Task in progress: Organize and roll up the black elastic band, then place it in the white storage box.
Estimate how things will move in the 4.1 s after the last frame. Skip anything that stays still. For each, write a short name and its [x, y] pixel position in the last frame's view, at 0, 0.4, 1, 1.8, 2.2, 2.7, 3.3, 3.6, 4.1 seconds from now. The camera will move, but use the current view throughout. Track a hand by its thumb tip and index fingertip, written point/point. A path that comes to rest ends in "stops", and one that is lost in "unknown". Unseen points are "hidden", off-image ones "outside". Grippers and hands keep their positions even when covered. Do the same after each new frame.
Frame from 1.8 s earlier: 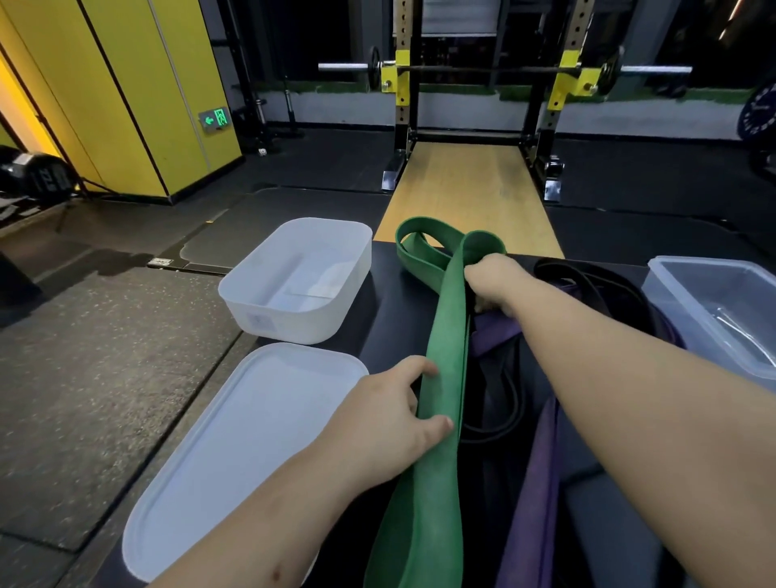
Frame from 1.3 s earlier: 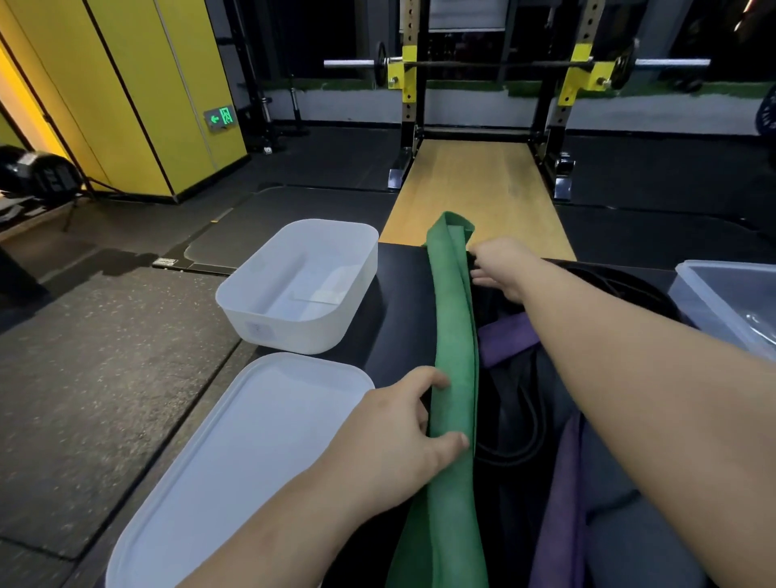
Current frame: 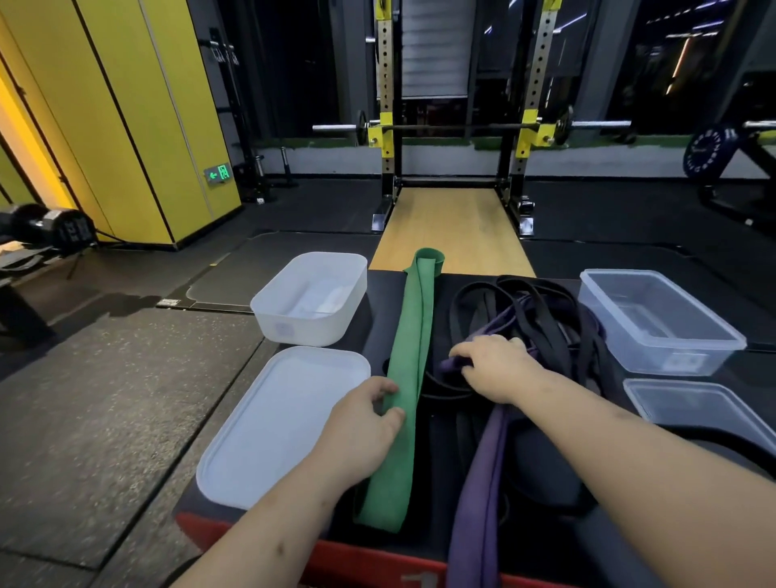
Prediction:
green elastic band: [405, 370] [409, 370] [406, 373] [412, 355] stops
black elastic band: [533, 327] [533, 327] [533, 327] [510, 367] [484, 388] [484, 400] [488, 398] [470, 403] [468, 385]
purple elastic band: [491, 436] [487, 454] [491, 456] [543, 437] [566, 427] [508, 346] [508, 346] [508, 346] [536, 398]
left hand: [399, 405]/[400, 383] [398, 429]/[407, 395] [391, 440]/[401, 416] [491, 426]/[482, 399] [490, 401]/[478, 412] [502, 432]/[494, 435] [480, 382]/[497, 391] [482, 389]/[477, 381] [466, 394]/[465, 382]
right hand: [468, 366]/[451, 360] [473, 387]/[457, 342] [514, 430]/[482, 411] [531, 449]/[536, 367] [581, 448]/[578, 411] [500, 365]/[485, 377] [506, 426]/[493, 402] [496, 384]/[515, 415] [500, 332]/[463, 318]

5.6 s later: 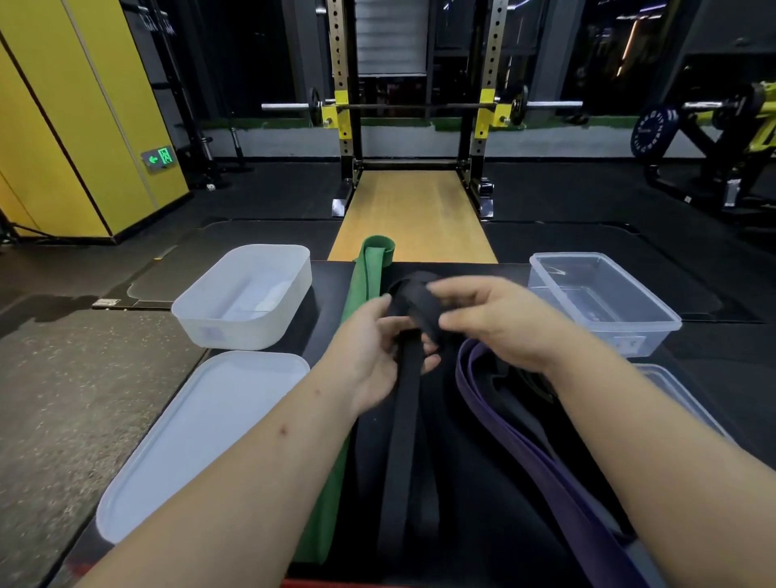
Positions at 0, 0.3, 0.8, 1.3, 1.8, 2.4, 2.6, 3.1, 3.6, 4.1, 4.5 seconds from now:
black elastic band: [413, 333] [418, 371] [399, 353] [392, 355] [388, 346] [421, 317] [429, 338] [422, 325] [409, 345] [419, 331] [411, 335]
purple elastic band: [485, 406] [485, 406] [478, 393] [482, 383] [471, 389] stops
left hand: [396, 302]/[425, 326] [433, 348]/[439, 352] [393, 342]/[404, 340] [376, 346]/[385, 349] [378, 339]/[392, 336] [415, 312]/[421, 309] [418, 352]/[428, 345] [397, 336]/[418, 317] [408, 316]/[426, 318] [411, 339]/[424, 339] [405, 334]/[411, 331]
right hand: [442, 324]/[415, 298] [438, 396]/[414, 379] [449, 279]/[448, 275] [509, 254]/[506, 259] [424, 268]/[417, 295] [434, 184]/[428, 212] [432, 279]/[434, 287] [438, 291]/[413, 278] [415, 336]/[418, 347] [461, 228]/[463, 237] [528, 258]/[541, 243]

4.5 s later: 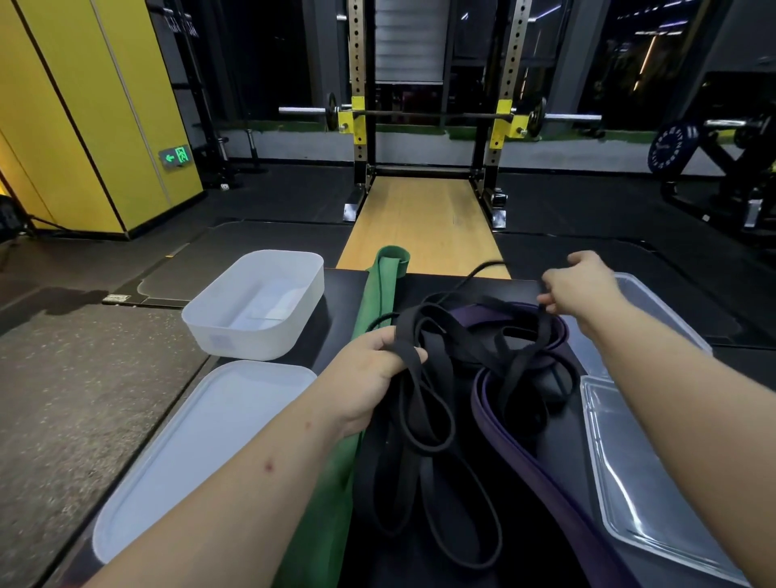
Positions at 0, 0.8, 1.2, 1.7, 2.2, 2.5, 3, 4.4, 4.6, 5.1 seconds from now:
black elastic band: [430, 358] [442, 358] [443, 354] [459, 392] [395, 360] [415, 368] [414, 378] [412, 374] [420, 368] [421, 383]
left hand: [424, 357]/[430, 353] [455, 372]/[456, 368] [458, 356]/[462, 354] [419, 371]/[423, 382] [390, 371]/[405, 388] [399, 374]/[409, 391] [384, 413]/[403, 382] [397, 385]/[399, 346] [415, 400]/[439, 373] [383, 381]/[402, 360]
right hand: [553, 279]/[566, 263] [453, 246]/[436, 257] [452, 226]/[436, 214] [452, 204]/[434, 187] [390, 220]/[405, 237] [411, 285]/[417, 303] [404, 354]/[432, 350] [441, 343]/[446, 405] [433, 356]/[412, 376] [466, 379]/[469, 408]

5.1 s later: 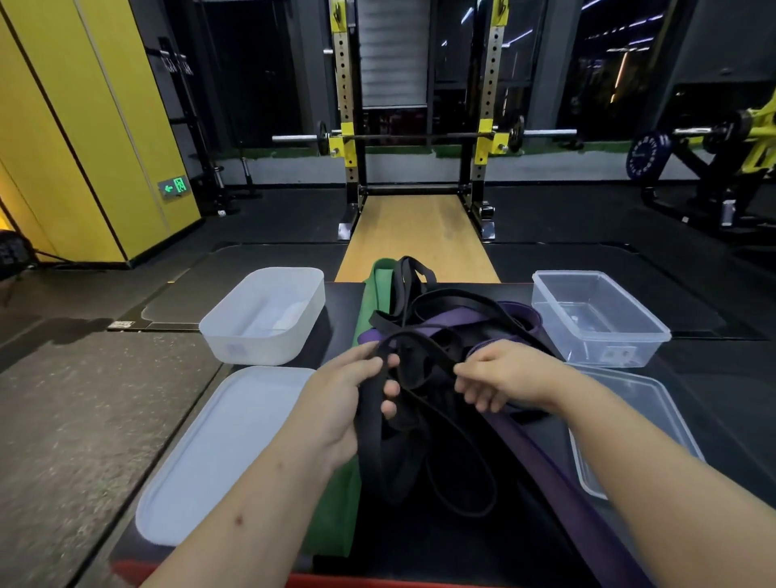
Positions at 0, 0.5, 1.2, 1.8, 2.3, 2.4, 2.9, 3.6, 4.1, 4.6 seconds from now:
black elastic band: [415, 370] [398, 373] [449, 409] [446, 447] [446, 434] [450, 439] [429, 416] [404, 356] [398, 352] [393, 320]
left hand: [382, 367]/[397, 349] [403, 325]/[419, 315] [445, 413]/[451, 397] [433, 446]/[457, 455] [443, 463]/[461, 461] [448, 476]/[462, 469] [414, 397]/[440, 397] [416, 374]/[412, 373] [405, 364]/[411, 374] [400, 331]/[405, 338]
right hand: [454, 366]/[458, 390] [389, 437]/[379, 425] [421, 486]/[424, 498] [451, 457]/[457, 473] [452, 418]/[459, 402] [462, 399]/[466, 389] [428, 413]/[417, 405] [432, 320]/[411, 322] [401, 306]/[401, 351] [397, 251]/[391, 229]

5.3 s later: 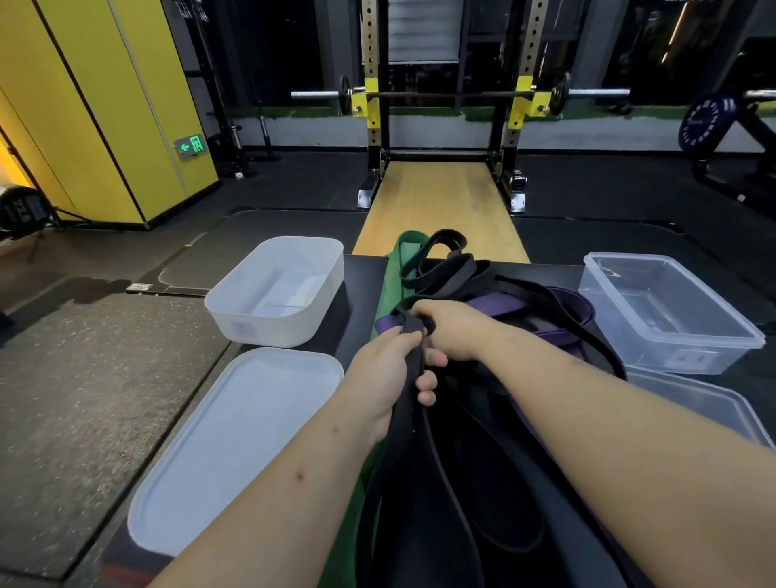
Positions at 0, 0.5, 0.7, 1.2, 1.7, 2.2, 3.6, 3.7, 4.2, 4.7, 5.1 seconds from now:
black elastic band: [415, 346] [407, 342] [429, 334] [450, 366] [464, 378] [464, 387] [495, 371] [495, 372] [531, 396] [550, 460] [571, 481]
purple elastic band: [497, 309] [513, 362] [523, 363] [542, 404] [565, 446] [646, 429] stops
left hand: [418, 336]/[432, 337] [406, 323]/[424, 317] [419, 347]/[423, 341] [463, 401]/[457, 395] [482, 441]/[429, 367] [420, 451]/[443, 396] [424, 454]/[451, 408] [435, 452]/[452, 409] [611, 448]/[624, 492] [583, 488]/[601, 528] [582, 534]/[620, 572]
right hand: [420, 344]/[409, 325] [491, 311]/[466, 313] [583, 304]/[550, 294] [605, 399]/[586, 346] [603, 522]/[603, 474] [505, 545]/[522, 540] [694, 475]/[696, 451] [689, 478]/[696, 454] [592, 561]/[576, 519] [601, 488]/[570, 509] [569, 471]/[538, 505]

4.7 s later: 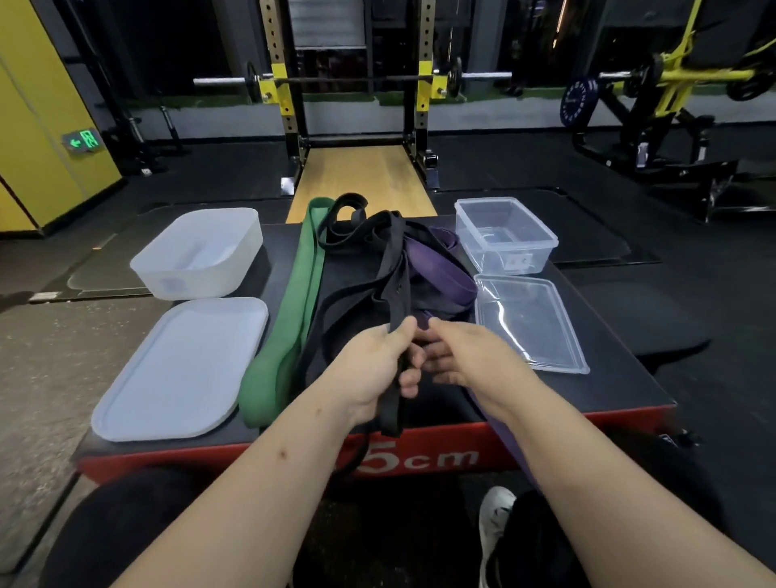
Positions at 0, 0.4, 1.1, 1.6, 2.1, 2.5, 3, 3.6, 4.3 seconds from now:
black elastic band: [398, 309] [414, 322] [424, 311] [413, 301] [405, 286] [413, 289] [409, 294] [395, 302] [391, 282]
left hand: [414, 318]/[427, 340] [420, 349]/[443, 367] [407, 305]/[428, 313] [421, 296]/[436, 289] [406, 294]/[416, 292] [403, 317]/[420, 308] [392, 270]/[416, 300] [397, 296]/[391, 303] [389, 289]/[386, 296]
right hand: [430, 321]/[415, 340] [413, 318]/[397, 344] [433, 320]/[420, 337] [452, 281]/[434, 318] [408, 223]/[399, 226] [419, 231]/[405, 225] [437, 334]/[412, 311] [406, 291]/[412, 307] [405, 172]/[396, 181]

